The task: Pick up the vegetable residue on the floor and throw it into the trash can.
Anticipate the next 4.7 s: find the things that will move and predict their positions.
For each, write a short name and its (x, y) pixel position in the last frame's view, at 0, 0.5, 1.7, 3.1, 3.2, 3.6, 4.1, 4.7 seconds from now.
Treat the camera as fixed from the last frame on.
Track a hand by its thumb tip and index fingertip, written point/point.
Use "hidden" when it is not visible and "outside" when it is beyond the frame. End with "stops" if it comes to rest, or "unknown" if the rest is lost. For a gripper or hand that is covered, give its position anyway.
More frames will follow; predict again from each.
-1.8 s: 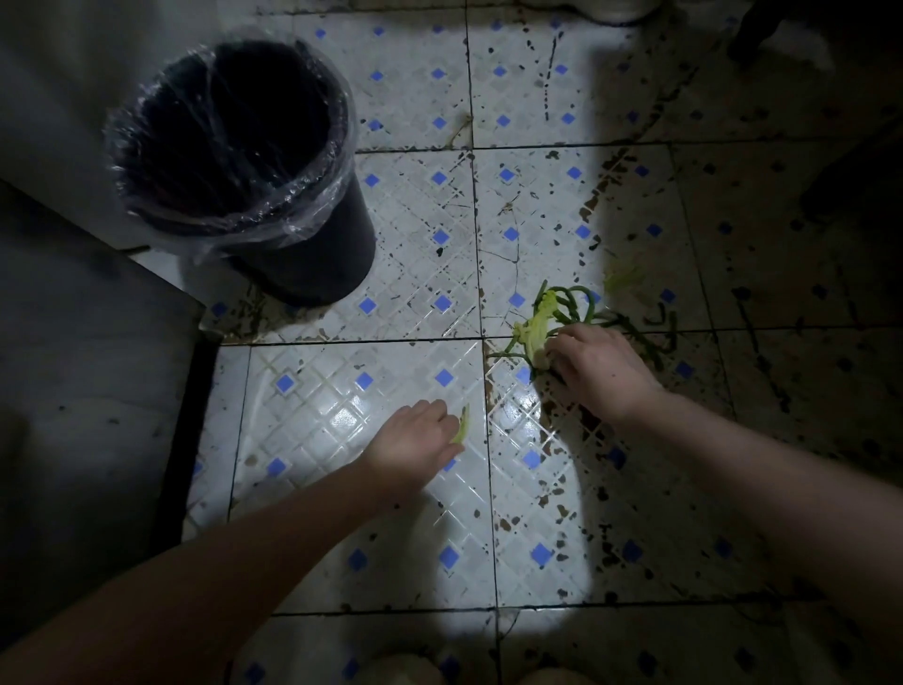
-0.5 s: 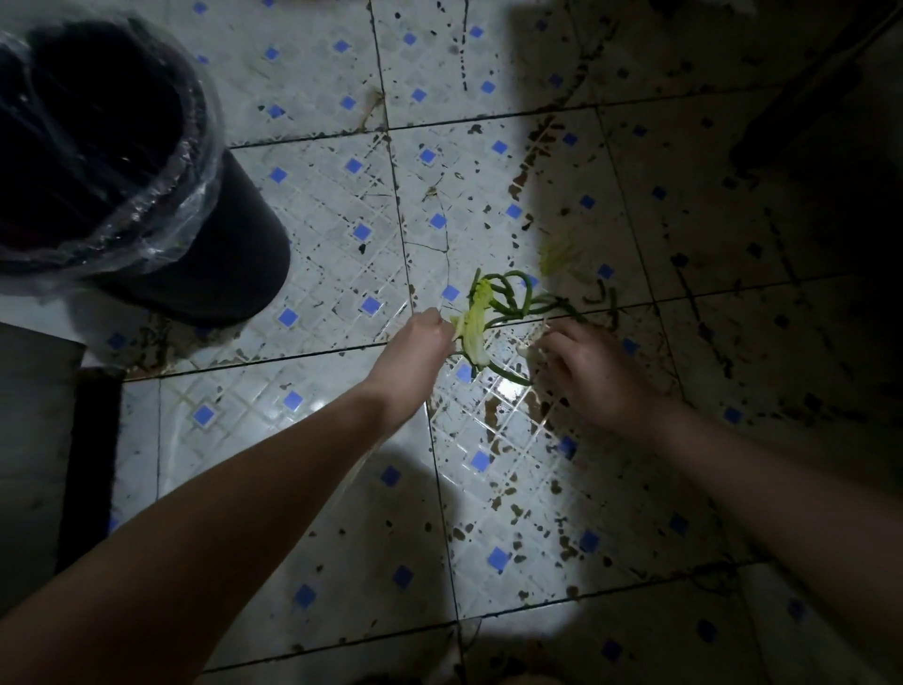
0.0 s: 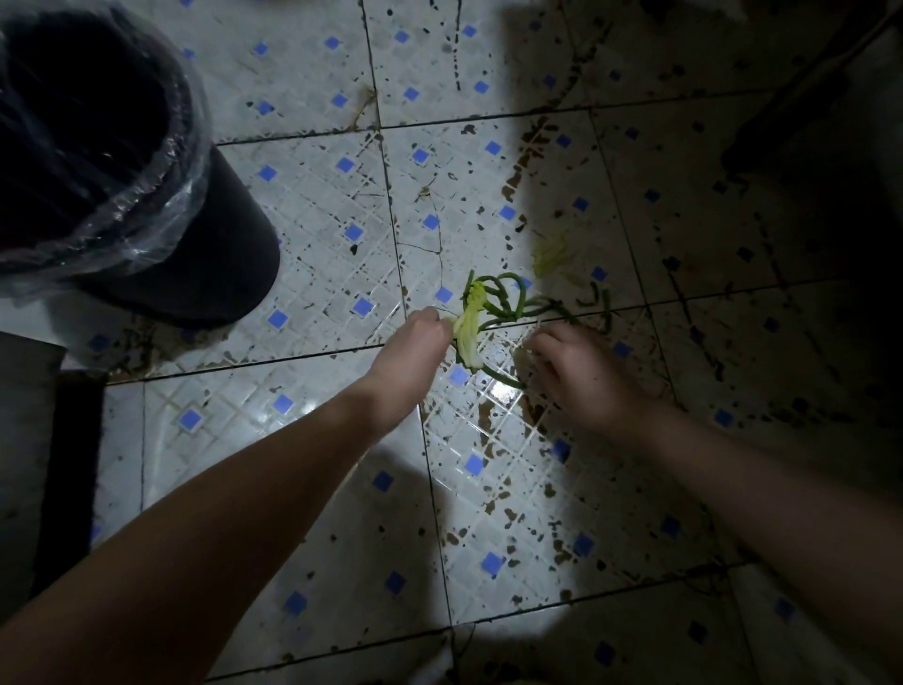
small pale leaf scrap with green stem: (451, 326) (409, 320) (400, 332) (357, 276) (341, 258) (221, 181) (34, 154) hidden
large yellow-green cabbage leaf: (470, 325) (470, 325) (463, 322) (449, 266) (438, 252) (381, 202) (212, 150) (29, 110)
left hand: (423, 342)/(440, 340) (375, 332)/(396, 324) (375, 336)/(387, 332) (325, 300)/(336, 285) (308, 274)/(320, 266) (180, 191)/(201, 195) outside/(3, 160) outside
right hand: (545, 364)/(526, 350) (506, 354)/(473, 317) (496, 327)/(462, 279) (485, 263)/(457, 257) (476, 245)/(451, 242) (409, 190)/(393, 183) (238, 130)/(224, 124) (70, 84)/(29, 65)

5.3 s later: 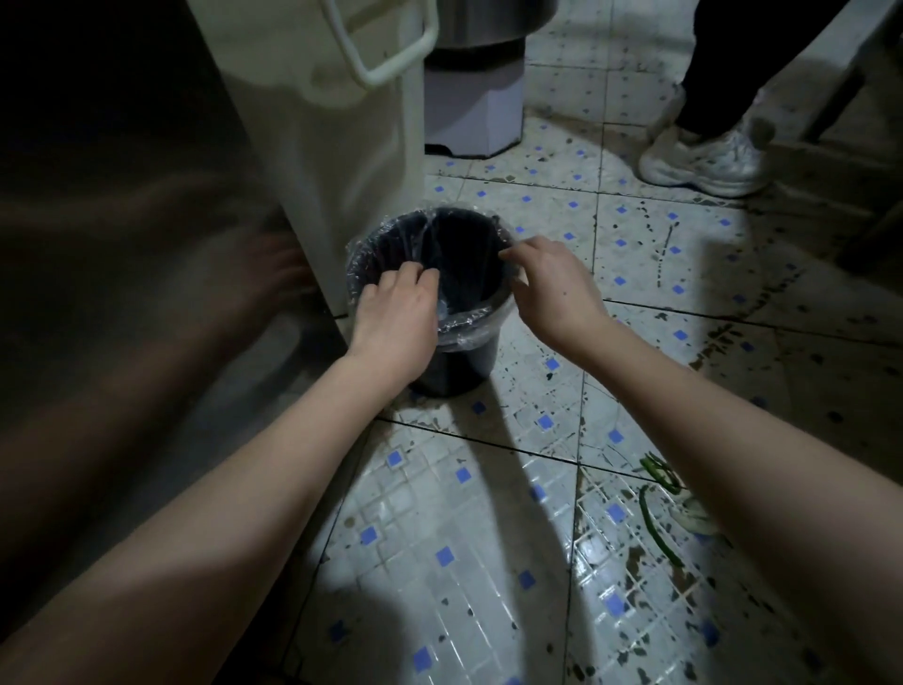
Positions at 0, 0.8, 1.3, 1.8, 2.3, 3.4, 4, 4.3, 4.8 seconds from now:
curled green pepper strip: (659, 472) (659, 472) (659, 472) (659, 472) (680, 486) (630, 440) (614, 426) (607, 422) (556, 392)
small yellow leaf piece: (724, 438) (724, 438) (724, 438) (724, 438) (724, 438) (711, 445) (681, 421) (673, 415) (612, 366)
left hand: (427, 298)/(428, 266) (602, 357)/(607, 337) (625, 423)/(640, 406) (660, 464)/(689, 431) (640, 466)/(673, 466) (600, 424)/(628, 420) (587, 409)/(611, 406) (579, 409)/(605, 403) (552, 381)/(556, 373)
right hand: (525, 275)/(505, 249) (727, 413)/(705, 377) (798, 475)/(771, 447) (817, 502)/(793, 480) (808, 506)/(782, 481) (727, 449)/(717, 444) (708, 426)/(693, 418) (706, 419)/(690, 411) (627, 370)/(624, 364)

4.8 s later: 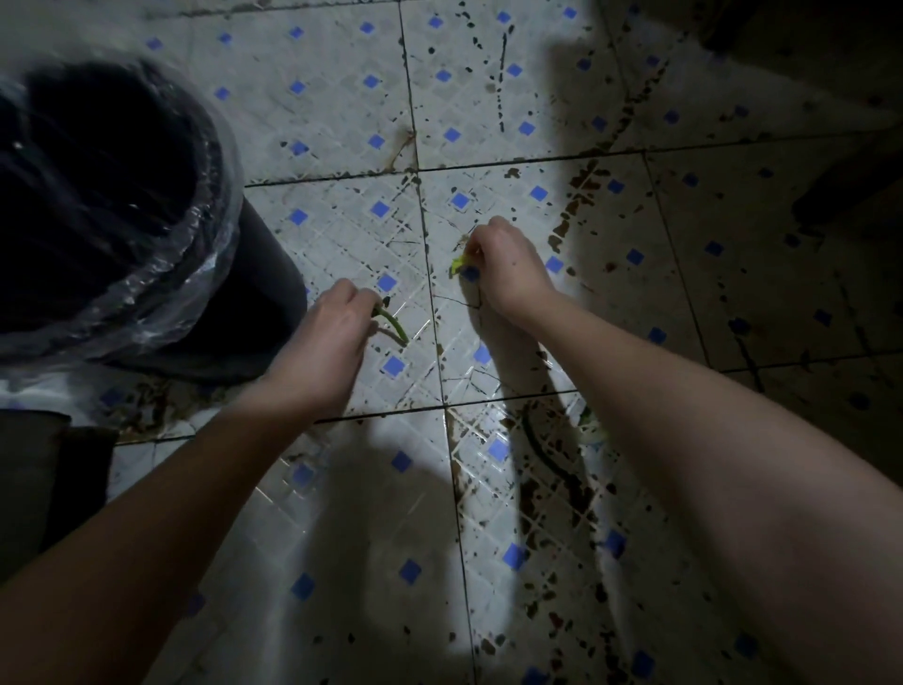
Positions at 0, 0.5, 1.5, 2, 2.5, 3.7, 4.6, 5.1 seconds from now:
curled green pepper strip: (394, 325) (389, 309) (400, 275) (60, 238) hidden hidden hidden hidden
small yellow leaf piece: (460, 264) (461, 260) (533, 229) (287, 172) (78, 214) hidden hidden hidden
left hand: (377, 318)/(382, 303) (359, 305)/(373, 290) (336, 286)/(370, 244) outside/(5, 196) outside (219, 284)/(272, 182) (482, 426)/(537, 372) (476, 440)/(532, 386)
right hand: (479, 264)/(474, 257) (491, 264)/(471, 254) (556, 216)/(537, 201) (307, 145)/(279, 129) (112, 187)/(70, 172) (483, 254)/(441, 224) (678, 421)/(635, 379) (599, 439)/(596, 375)

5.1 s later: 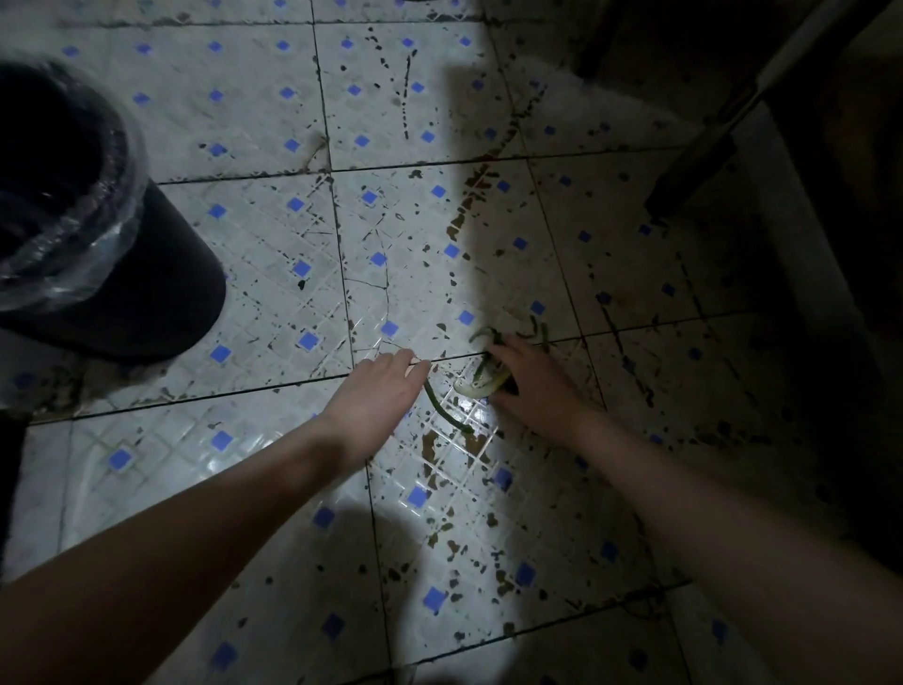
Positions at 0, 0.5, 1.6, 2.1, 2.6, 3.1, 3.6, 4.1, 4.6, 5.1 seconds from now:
pale cabbage strip: (483, 386) (483, 386) (522, 345) (504, 334) (532, 352) (536, 352) (555, 357) (472, 330) (374, 293) (238, 231)
bunch of dark green vegetable strips: (495, 362) (494, 360) (533, 326) (512, 330) (557, 334) (612, 355) (644, 372) (614, 364) (557, 320) (476, 260)
left hand: (381, 398)/(428, 349) (380, 391)/(421, 353) (403, 371)/(420, 342) (392, 373)/(412, 347) (444, 363)/(456, 341) (511, 373)/(504, 338) (520, 361)/(528, 355) (422, 343)/(452, 321) (322, 319)/(351, 286) (162, 263)/(212, 229)
right hand: (489, 393)/(486, 340) (508, 369)/(495, 365) (537, 330)/(526, 315) (517, 327)/(503, 316) (552, 341)/(539, 321) (593, 354)/(589, 336) (621, 374)/(621, 356) (599, 368)/(593, 350) (549, 325)/(539, 302) (478, 264)/(461, 239)

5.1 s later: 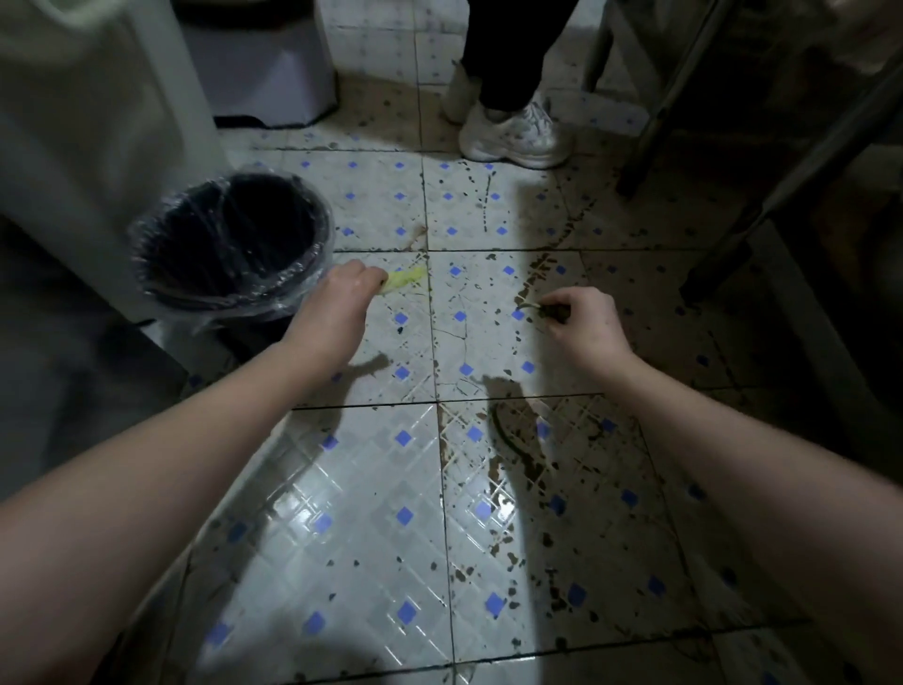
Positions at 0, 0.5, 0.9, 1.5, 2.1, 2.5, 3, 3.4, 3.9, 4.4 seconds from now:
pale cabbage strip: (404, 277) (285, 226) (246, 249) hidden hidden hidden hidden hidden hidden hidden
bunch of dark green vegetable strips: (552, 311) (423, 226) (327, 228) (267, 225) (304, 222) hidden hidden hidden hidden hidden
left hand: (346, 295)/(376, 277) (222, 258)/(256, 225) (179, 269)/(214, 239) (170, 282)/(174, 222) (170, 260)/(180, 212) (170, 274)/(177, 219) (252, 269)/(254, 225) (373, 286)/(376, 249) (454, 352)/(470, 317) (475, 424)/(505, 392)
right hand: (552, 315)/(539, 297) (424, 231)/(410, 213) (332, 232)/(316, 219) (261, 225)/(247, 212) (298, 232)/(291, 215) (291, 231)/(255, 197) (378, 248)/(342, 213) (493, 300)/(462, 264) (573, 364)/(560, 335) (623, 421)/(613, 402)

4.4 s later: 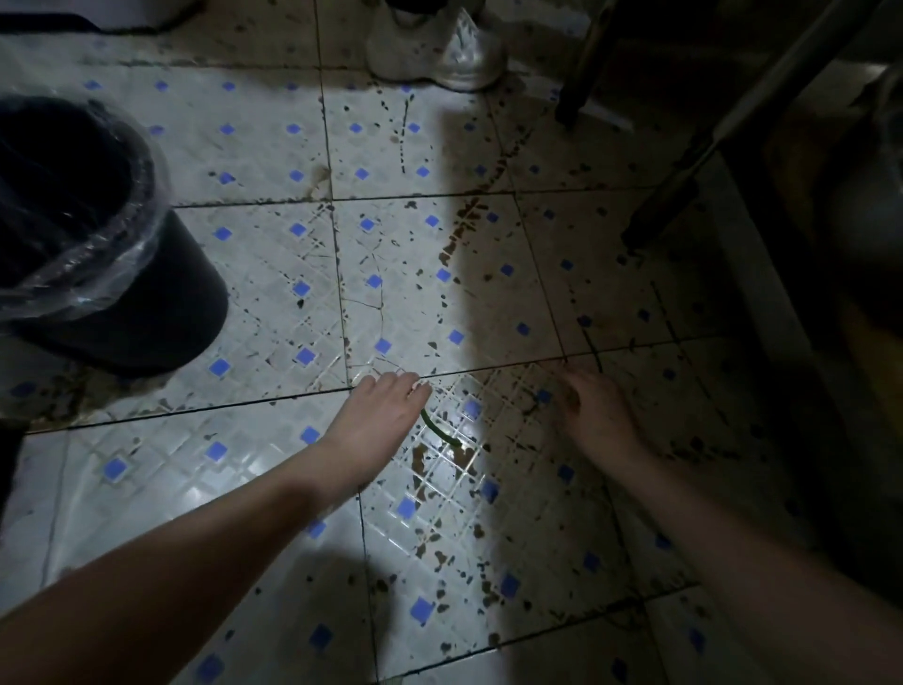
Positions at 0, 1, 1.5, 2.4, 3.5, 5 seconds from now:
long curved green pepper strip: (439, 431) (404, 397) (358, 388) (175, 273) hidden hidden
tiny green vegetable bit: hidden hidden hidden (314, 262) (79, 190) hidden
left hand: (394, 413)/(427, 373) (362, 400)/(393, 376) (302, 418)/(329, 375) (111, 288)/(125, 270) outside unknown
right hand: (560, 395)/(549, 372) (533, 402)/(529, 406) (524, 387)/(516, 393) (342, 249)/(326, 259) (102, 185)/(94, 187) unknown

